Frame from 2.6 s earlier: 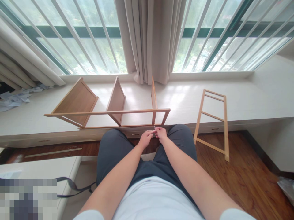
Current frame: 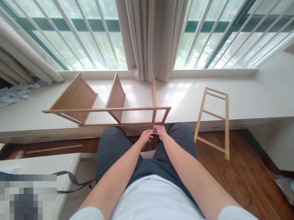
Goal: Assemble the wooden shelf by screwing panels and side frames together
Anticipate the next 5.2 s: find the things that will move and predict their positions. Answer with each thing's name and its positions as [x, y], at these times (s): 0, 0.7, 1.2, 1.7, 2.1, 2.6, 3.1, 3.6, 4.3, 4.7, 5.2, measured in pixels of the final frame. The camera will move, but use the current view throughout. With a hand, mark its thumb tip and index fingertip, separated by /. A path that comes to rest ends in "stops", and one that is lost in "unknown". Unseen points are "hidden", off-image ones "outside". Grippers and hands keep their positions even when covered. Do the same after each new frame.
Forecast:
left hand: [152, 132]/[155, 131] [151, 131]/[154, 130] [153, 132]/[156, 129] [154, 133]/[157, 129] [155, 135]/[157, 129] [157, 137]/[158, 130] [158, 137]/[158, 129] [158, 137]/[156, 129] [155, 134]/[155, 130] [155, 134]/[156, 128] [157, 137]/[157, 128]

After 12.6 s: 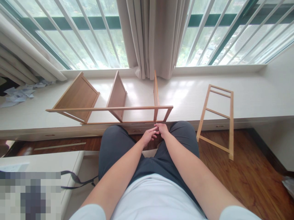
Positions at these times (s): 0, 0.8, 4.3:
left hand: [156, 132]/[157, 127] [161, 138]/[162, 132] [154, 129]/[157, 130]

